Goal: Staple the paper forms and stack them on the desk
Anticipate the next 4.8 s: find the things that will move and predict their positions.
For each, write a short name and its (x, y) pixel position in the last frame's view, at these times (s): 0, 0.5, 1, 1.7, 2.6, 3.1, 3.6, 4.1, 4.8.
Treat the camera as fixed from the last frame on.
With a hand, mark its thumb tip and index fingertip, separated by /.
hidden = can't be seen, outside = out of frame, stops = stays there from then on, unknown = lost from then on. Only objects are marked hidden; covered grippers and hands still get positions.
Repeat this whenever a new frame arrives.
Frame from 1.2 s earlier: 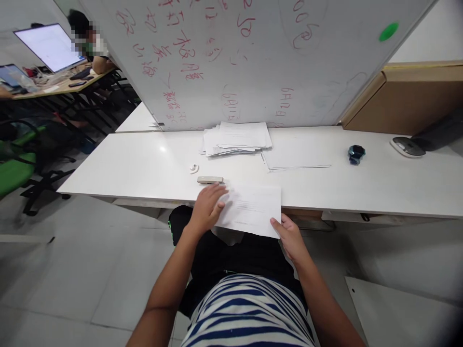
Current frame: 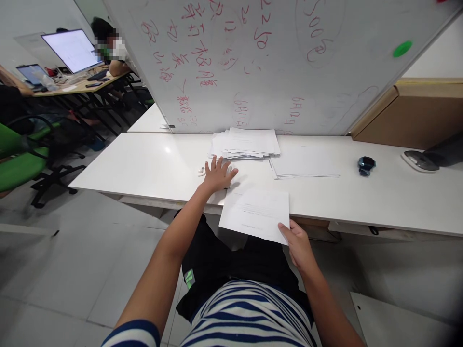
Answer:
white printed paper form set: (255, 212) (257, 213) (256, 212) (257, 210) (268, 212) (281, 214) (283, 209) (280, 207) (277, 205)
left hand: (236, 170)/(231, 163) (238, 173)/(231, 165) (238, 174)/(230, 165) (237, 174)/(234, 170) (224, 159)/(233, 166) stops
right hand: (279, 223)/(276, 217) (281, 222)/(278, 216) (280, 221)/(278, 215) (281, 221)/(279, 214) (293, 221)/(291, 213) (309, 223)/(306, 211) (312, 223)/(311, 213) (308, 222)/(307, 213) (303, 220)/(302, 214)

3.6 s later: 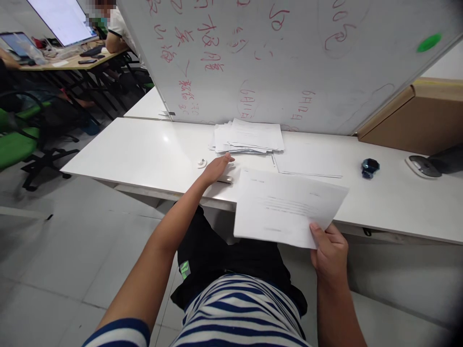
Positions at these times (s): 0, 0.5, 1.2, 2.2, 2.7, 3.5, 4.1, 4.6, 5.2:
white printed paper form set: (286, 207) (282, 205) (279, 203) (287, 191) (257, 127) (249, 135) stops
white paper form set: hidden hidden hidden (312, 158) (312, 158) (312, 158) (311, 162) (306, 164) (298, 181)
right hand: (313, 224)/(313, 213) (310, 221)/(308, 213) (303, 219)/(302, 213) (308, 203)/(313, 195) (276, 132)/(277, 128) (287, 162)/(296, 155) (280, 166)/(293, 159) (287, 165)/(289, 161) (298, 185)/(294, 180)

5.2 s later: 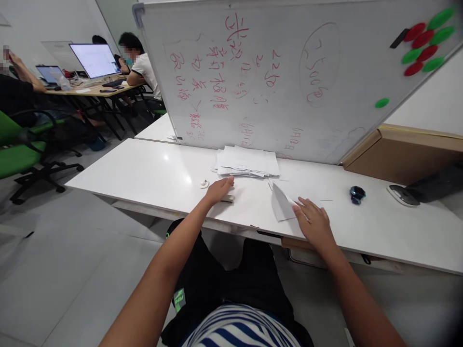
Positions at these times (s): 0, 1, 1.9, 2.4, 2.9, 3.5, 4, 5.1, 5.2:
white paper form set: (293, 203) (311, 254) (300, 242) (308, 249) hidden (300, 222) (287, 187) (293, 185) (296, 186)
left hand: (232, 177)/(235, 186) (265, 233)/(264, 219) (252, 221)/(253, 221) (257, 241)/(258, 241) (273, 208)/(273, 199) (259, 210)/(265, 207) (254, 203)/(255, 207) stops
right hand: (295, 208)/(290, 203) (315, 254)/(296, 239) (266, 256)/(276, 234) (293, 249)/(293, 237) (302, 211)/(303, 205) (288, 214)/(291, 209) (280, 208)/(275, 206) (280, 207)/(280, 208) (281, 208)/(281, 207)

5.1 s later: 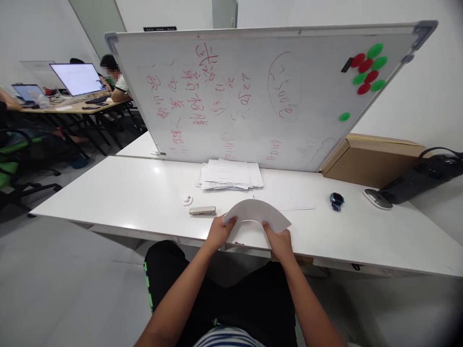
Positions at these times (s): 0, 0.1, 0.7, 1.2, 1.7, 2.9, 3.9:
white paper form set: (255, 212) (257, 212) (254, 216) (253, 214) (257, 215) (243, 246) (241, 241)
left hand: (236, 218)/(236, 221) (236, 218)/(237, 222) (238, 222)/(235, 216) (237, 220)/(236, 216) (236, 226)/(238, 229) (214, 202)/(216, 204) (228, 201)/(226, 205)
right hand: (264, 222)/(265, 222) (265, 222)/(266, 220) (272, 227)/(270, 219) (268, 226)/(268, 222) (266, 228)/(265, 224) (258, 259)/(258, 259) (256, 255)/(256, 255)

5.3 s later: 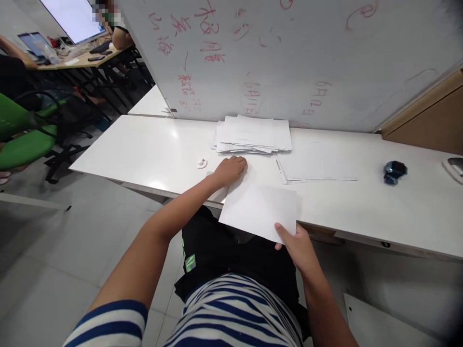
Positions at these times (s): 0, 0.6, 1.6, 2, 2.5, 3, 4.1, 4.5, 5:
white paper form set: (260, 210) (257, 212) (299, 214) (307, 211) (298, 207) hidden (249, 134) stops
white paper form set: (317, 159) (317, 159) (317, 159) (317, 159) (317, 159) (317, 159) (312, 165) (309, 168) (312, 164)
left hand: (245, 168)/(246, 170) (241, 162)/(245, 166) (226, 179)/(224, 174) (226, 178)/(224, 175) (225, 178)/(224, 175) (226, 176)/(224, 178) stops
right hand: (275, 226)/(274, 229) (273, 227)/(271, 229) (312, 238)/(313, 244) (318, 235)/(316, 241) (312, 231)/(312, 238) unknown

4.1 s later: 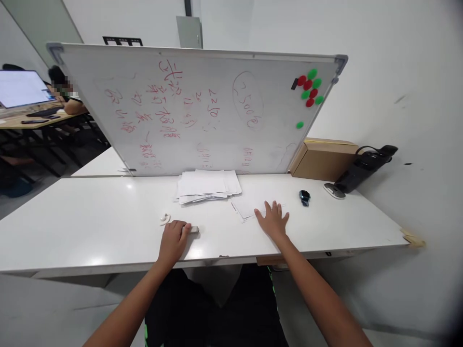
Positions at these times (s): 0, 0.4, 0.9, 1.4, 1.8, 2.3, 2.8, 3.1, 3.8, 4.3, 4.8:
white paper form set: (259, 200) (258, 202) (258, 195) (258, 205) (254, 218) (253, 219) (243, 260) (257, 266) (256, 289) (247, 246) (235, 243)
left hand: (188, 225)/(189, 230) (189, 225)/(188, 230) (188, 225)/(190, 228) (189, 224)/(187, 232) (188, 223)/(185, 232) (186, 223)/(186, 224) (235, 278)/(245, 260) (238, 276)/(251, 272) (225, 282)/(224, 266) (218, 248)/(216, 239) (216, 244)/(216, 241)
right hand: (257, 209)/(266, 203) (259, 211)/(267, 204) (258, 210)/(267, 202) (259, 212)/(264, 206) (263, 222)/(262, 217) (264, 223)/(261, 219) (255, 271)/(252, 258) (259, 304)/(260, 275) (284, 293)/(278, 279) (270, 244)/(267, 235) (252, 245)/(248, 238)

